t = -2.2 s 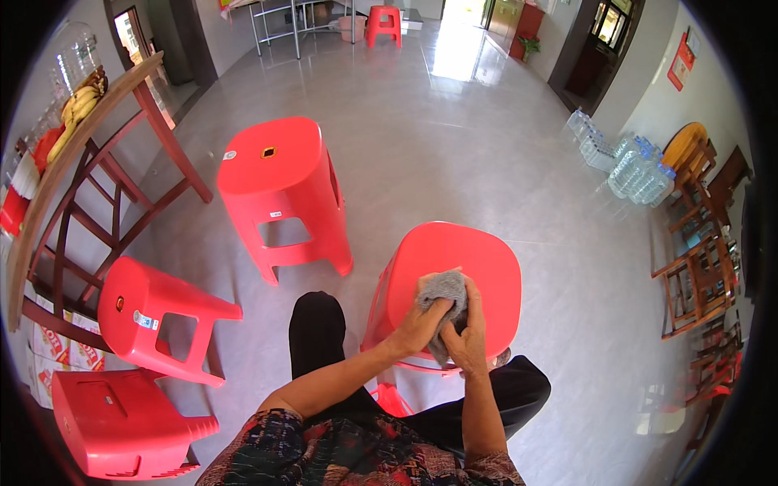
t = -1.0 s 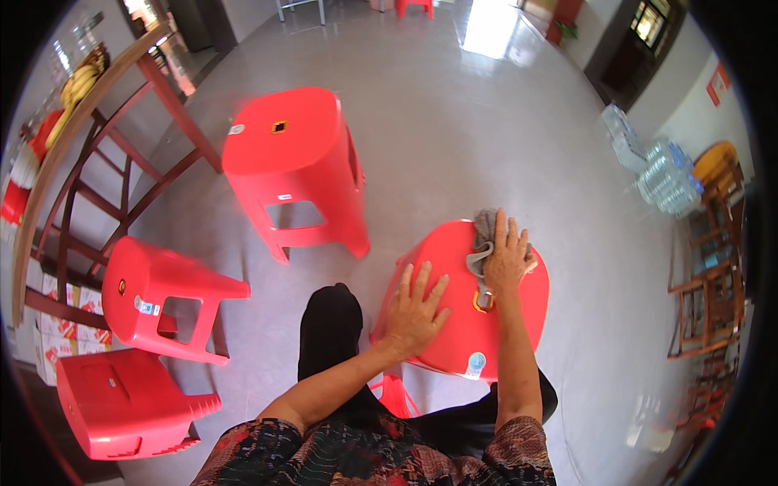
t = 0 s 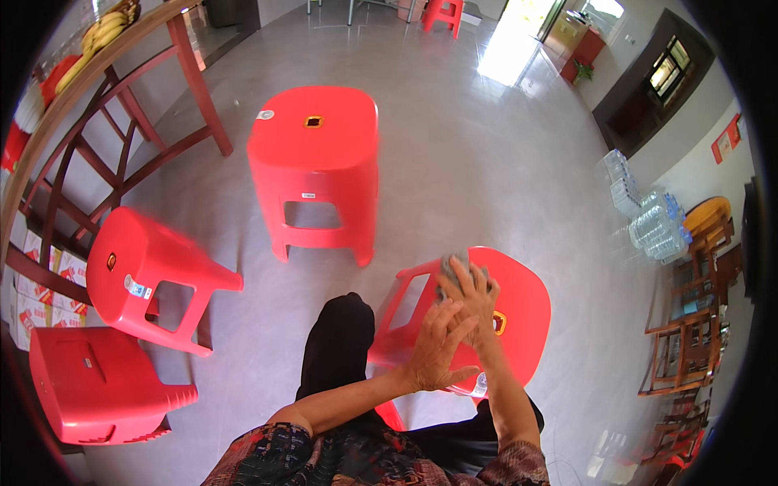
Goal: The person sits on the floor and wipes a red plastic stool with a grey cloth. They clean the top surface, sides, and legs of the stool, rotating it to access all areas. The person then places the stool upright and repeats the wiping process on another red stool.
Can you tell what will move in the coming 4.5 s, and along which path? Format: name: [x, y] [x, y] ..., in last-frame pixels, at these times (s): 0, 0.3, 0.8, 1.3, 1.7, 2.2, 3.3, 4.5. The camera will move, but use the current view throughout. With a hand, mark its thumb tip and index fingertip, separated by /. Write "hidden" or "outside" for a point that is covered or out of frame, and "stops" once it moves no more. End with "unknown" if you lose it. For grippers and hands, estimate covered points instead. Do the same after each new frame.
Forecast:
grey cloth: [456, 272] [470, 256] [499, 311] [513, 329] [530, 275] [491, 321] [444, 255] [456, 265]
red plastic stool: [474, 322] [478, 323] [483, 323] [486, 324] [484, 324] [484, 325] [469, 326] [495, 324]
left hand: [479, 370]/[473, 319] [474, 361]/[478, 319] [470, 351]/[475, 312] [469, 357]/[476, 319] [470, 356]/[477, 318] [476, 350]/[477, 311] [420, 303]/[419, 321] [453, 321]/[437, 283]
right hand: [441, 301]/[443, 276] [470, 254]/[480, 233] [498, 335]/[504, 310] [507, 348]/[527, 323] [528, 290]/[539, 268] [491, 343]/[496, 317] [447, 253]/[454, 254] [447, 286]/[461, 258]

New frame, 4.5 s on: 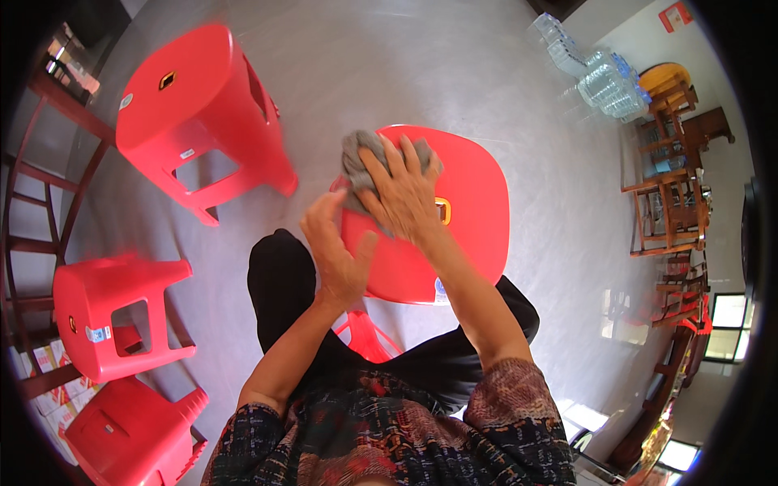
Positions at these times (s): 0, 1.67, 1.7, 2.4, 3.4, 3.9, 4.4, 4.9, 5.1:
grey cloth: [365, 160] [454, 273] [442, 269] [481, 244] [493, 200] [441, 268] [433, 202] [447, 238] [448, 267]
red plastic stool: [432, 219] [442, 228] [435, 227] [459, 232] [468, 225] [474, 229] [469, 212] [472, 221] [470, 228]
left hand: [375, 231]/[341, 191] [391, 242]/[386, 195] [388, 241]/[383, 195] [424, 270]/[440, 218] [429, 284]/[448, 223] [433, 289]/[447, 227] [430, 299]/[437, 231] [431, 292]/[438, 224] [427, 282]/[442, 219]
right hand: [364, 188]/[368, 151] [446, 267]/[448, 256] [441, 268]/[441, 257] [476, 257]/[487, 238] [485, 230]/[490, 199] [433, 271]/[442, 261] [424, 203]/[439, 196] [442, 243]/[431, 239] [448, 263]/[434, 257]

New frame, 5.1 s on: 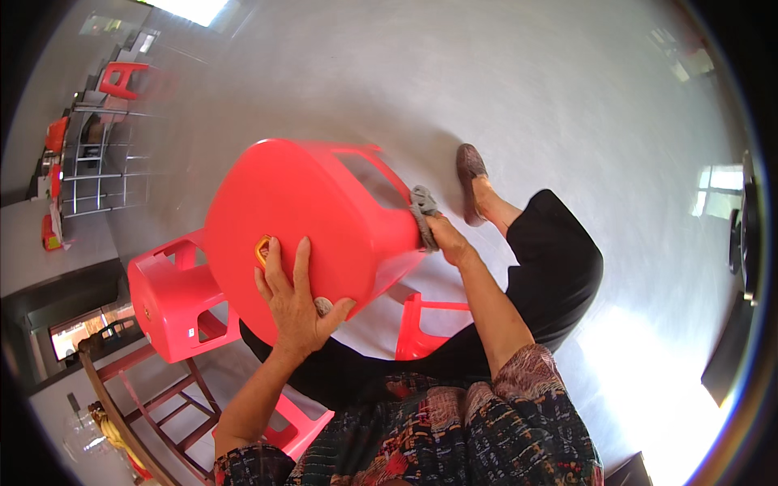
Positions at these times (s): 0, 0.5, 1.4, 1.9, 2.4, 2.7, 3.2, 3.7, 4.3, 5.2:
grey cloth: [423, 211] [428, 212] [442, 221] [412, 216] [324, 138] [356, 137] [383, 206] [375, 156] [432, 165] [376, 149]
red plastic stool: [310, 237] [321, 236] [313, 236] [298, 240] [291, 238] [297, 227] [317, 247] [324, 234] [323, 219] [318, 237]
left hand: [348, 299]/[298, 243] [342, 301]/[298, 245] [341, 299]/[298, 243] [353, 275]/[301, 224] [360, 279]/[310, 226] [359, 284]/[320, 225] [347, 280]/[304, 232] [347, 301]/[299, 246] [348, 325]/[298, 262] [349, 302]/[298, 247]
right hand: [415, 213]/[406, 213] [421, 216]/[426, 208] [432, 213]/[420, 213] [387, 243]/[408, 215] [313, 165]/[334, 133] [341, 158]/[360, 130] [353, 256]/[398, 201] [385, 161]/[382, 158] [416, 176]/[419, 175] [387, 175]/[379, 157]

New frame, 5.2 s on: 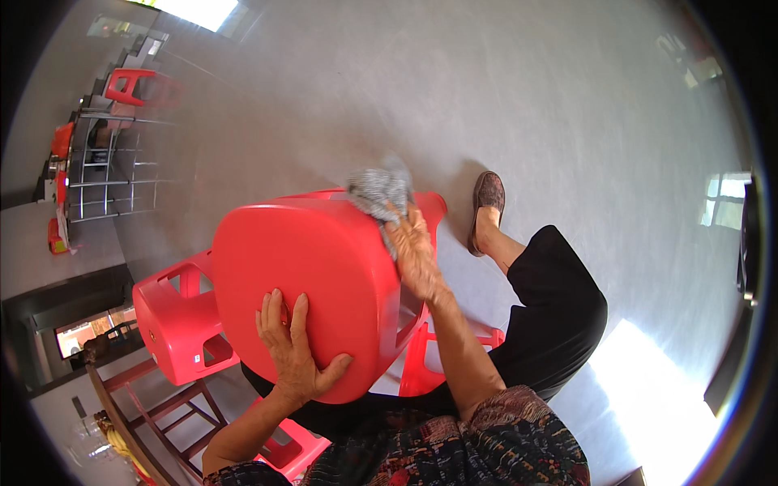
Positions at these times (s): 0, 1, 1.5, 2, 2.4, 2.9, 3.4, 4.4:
grey cloth: [381, 192] [388, 192] [311, 188] [300, 171] [364, 322] [280, 284] [331, 115] [398, 185]
red plastic stool: [319, 289] [315, 302] [304, 296] [299, 303] [314, 354] [339, 360] [312, 329] [336, 339]
left hand: [350, 354]/[298, 299] [351, 337]/[303, 288] [227, 290]/[205, 269] [209, 264]/[239, 254] [278, 386]/[249, 320] [333, 430]/[292, 359] [341, 444]/[302, 367] [317, 431]/[275, 356]
right hand: [391, 223]/[383, 198] [389, 232]/[394, 202] [323, 205]/[325, 182] [313, 213]/[325, 173] [392, 376]/[364, 307] [293, 325]/[272, 295] [340, 118]/[342, 110] [391, 224]/[396, 198]

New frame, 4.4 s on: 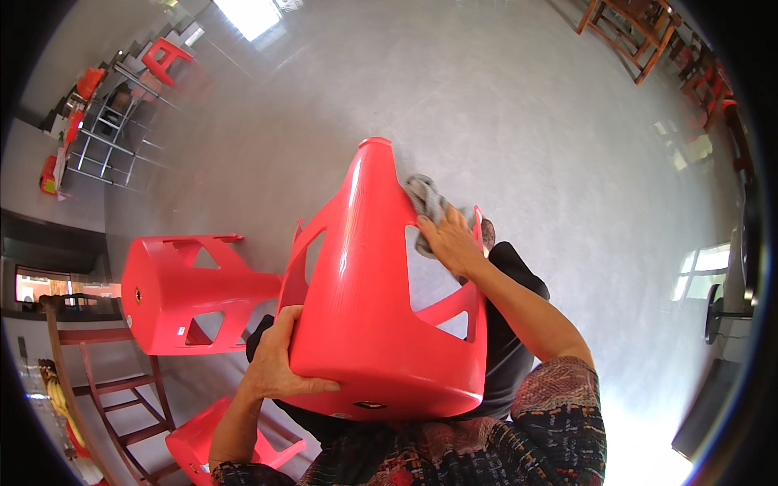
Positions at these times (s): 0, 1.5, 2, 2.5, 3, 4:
grey cloth: [427, 204] [365, 163] [351, 276] [421, 333] [368, 204] [367, 189]
red plastic stool: [379, 298] [330, 303] [355, 323] [373, 311] [379, 307] [396, 305]
left hand: [341, 388]/[311, 311] [364, 386]/[330, 322] [345, 383]/[315, 312] [330, 386]/[305, 312] [330, 384]/[307, 312] [327, 325]/[303, 273]
right hand: [417, 232]/[421, 216] [374, 172]/[374, 171] [374, 316]/[354, 274] [424, 383]/[422, 331] [364, 234]/[367, 201] [376, 194]/[378, 179]

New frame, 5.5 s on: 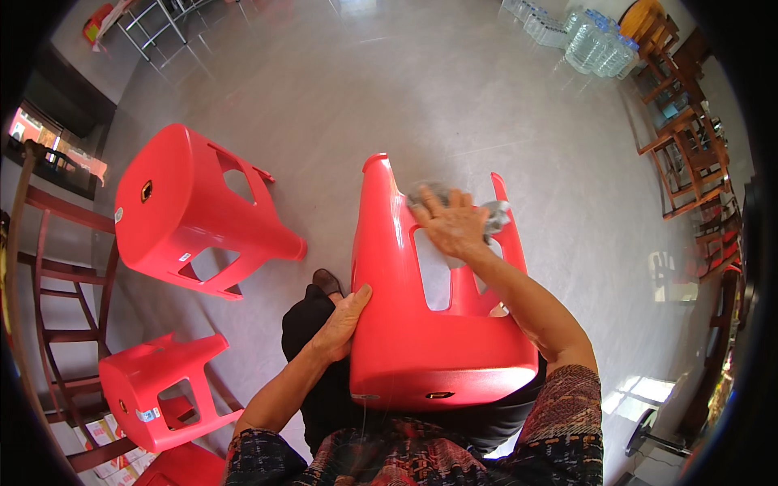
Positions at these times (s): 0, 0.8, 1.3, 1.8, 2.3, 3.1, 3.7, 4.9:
grey cloth: [452, 204] [386, 172] [398, 211] [407, 333] [368, 214] [491, 304] [458, 331] [388, 351]
red plastic stool: [435, 304] [418, 294] [430, 304] [432, 302] [424, 312] [437, 318] [443, 308] [432, 302]
left hand: [367, 284]/[390, 290] [386, 302]/[396, 296] [383, 289]/[395, 289] [348, 276]/[399, 276] [345, 273]/[398, 273] [378, 282]/[399, 279] [367, 276]/[395, 279] [372, 279]/[405, 277]
right hand: [418, 211]/[426, 189] [386, 188]/[379, 177] [372, 243]/[373, 235] [399, 369]/[378, 343] [375, 231]/[373, 230] [475, 328]/[485, 298] [403, 359]/[409, 323] [406, 375]/[382, 365]

